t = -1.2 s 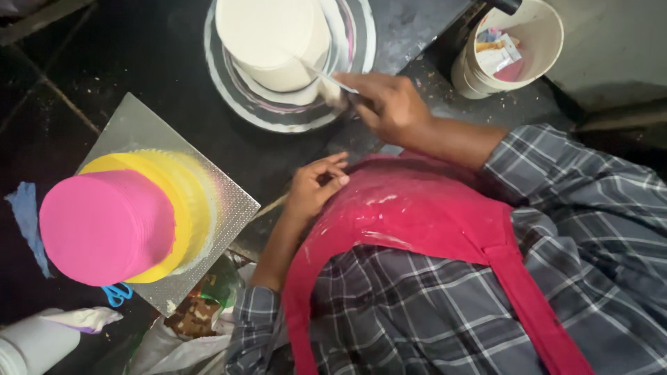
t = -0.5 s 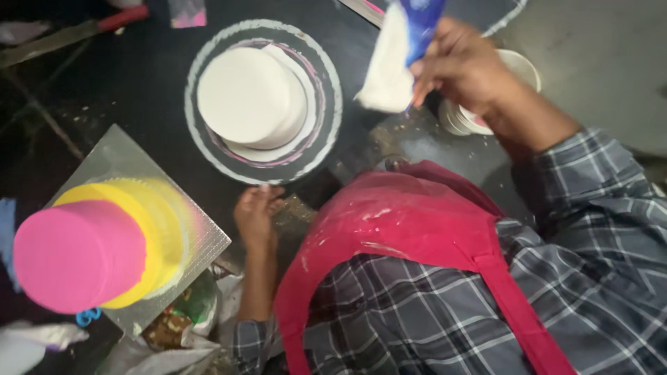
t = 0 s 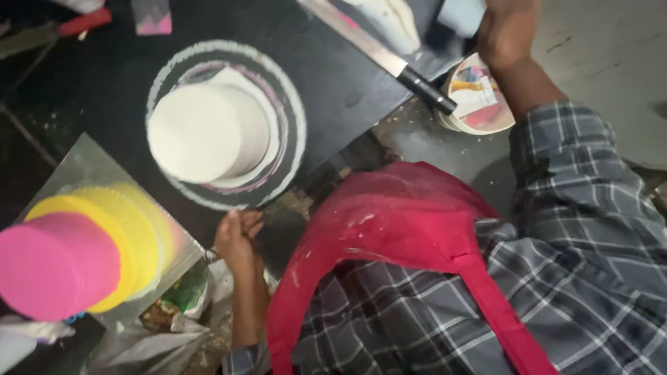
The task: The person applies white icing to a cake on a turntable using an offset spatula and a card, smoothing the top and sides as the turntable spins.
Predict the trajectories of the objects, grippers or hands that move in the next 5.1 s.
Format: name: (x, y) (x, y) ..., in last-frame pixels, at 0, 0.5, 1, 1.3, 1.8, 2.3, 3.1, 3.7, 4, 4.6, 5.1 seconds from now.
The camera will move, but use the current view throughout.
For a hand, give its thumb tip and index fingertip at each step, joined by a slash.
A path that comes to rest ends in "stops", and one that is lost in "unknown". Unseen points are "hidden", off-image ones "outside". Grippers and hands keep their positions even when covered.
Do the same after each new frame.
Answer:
blue scraper card: (459, 19) (497, 56) (315, 56) (229, 46) (244, 85) (272, 101) (352, 103) (331, 138) (347, 91) (239, 25) (239, 25)
long black-handled icing spatula: (377, 52) (377, 52) (377, 52) (377, 52) (377, 52) (377, 52) (377, 52) (377, 52) (377, 52) (377, 52) (361, 68)
round cake turntable: (227, 125) (227, 125) (217, 144) (220, 137) (216, 143) (242, 136) (242, 134) (241, 129) (234, 115) stops
white iced cake: (206, 133) (206, 133) (181, 152) (182, 142) (179, 161) (208, 142) (218, 138) (216, 135) (209, 117) stops
left hand: (231, 212)/(243, 212) (249, 213)/(263, 210) (163, 151)/(181, 154) (153, 126)/(174, 130) (236, 213)/(269, 209) (241, 201)/(259, 199) (247, 203)/(230, 193) (190, 171)/(182, 166) (180, 153)/(178, 149) (201, 184)/(197, 178) (212, 184)/(209, 179)
right hand: (489, 22)/(477, 10) (521, 72)/(514, 63) (347, 51)/(348, 39) (266, 21)/(270, 13) (282, 62)/(275, 54) (309, 79)/(305, 72) (384, 102)/(380, 88) (380, 115)/(369, 108) (380, 82)/(380, 77) (385, 176)/(365, 161) (428, 94)/(416, 67)

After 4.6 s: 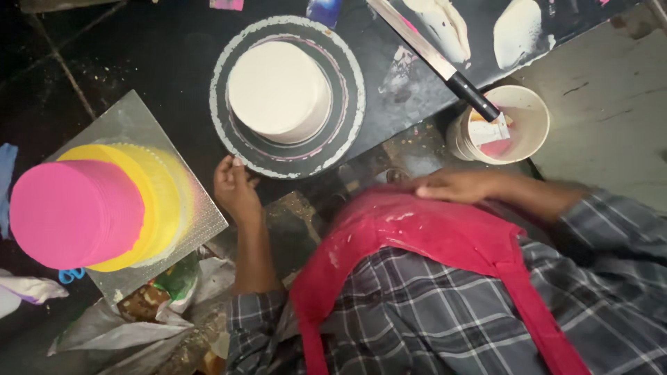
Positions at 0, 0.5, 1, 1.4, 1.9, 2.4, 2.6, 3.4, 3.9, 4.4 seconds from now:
long black-handled icing spatula: (434, 57) (431, 64) (446, 72) (437, 86) (452, 125) (393, 150) (350, 146) (359, 171) (366, 167) (361, 173)
round cake turntable: (288, 97) (288, 97) (288, 97) (288, 97) (288, 97) (287, 99) (290, 97) (302, 102) (305, 105) (299, 105)
white iced cake: (278, 91) (278, 91) (278, 91) (278, 91) (278, 91) (272, 86) (273, 85) (287, 93) (289, 95) (292, 105)
left hand: (237, 160)/(231, 155) (246, 162)/(241, 158) (247, 161)/(241, 156) (253, 165)/(257, 163) (251, 165)/(227, 157) (287, 170)/(229, 152) (288, 171)/(230, 150) (290, 172)/(232, 150) (293, 177)/(237, 152) (285, 176)/(230, 151)
right hand: (422, 174)/(401, 159) (464, 106)/(456, 81) (472, 112)/(471, 90) (479, 128)/(477, 114) (526, 156)/(511, 139) (481, 160)/(468, 143) (421, 146)/(411, 130) (409, 162)/(399, 145) (411, 165)/(401, 150) (413, 172)/(403, 153)

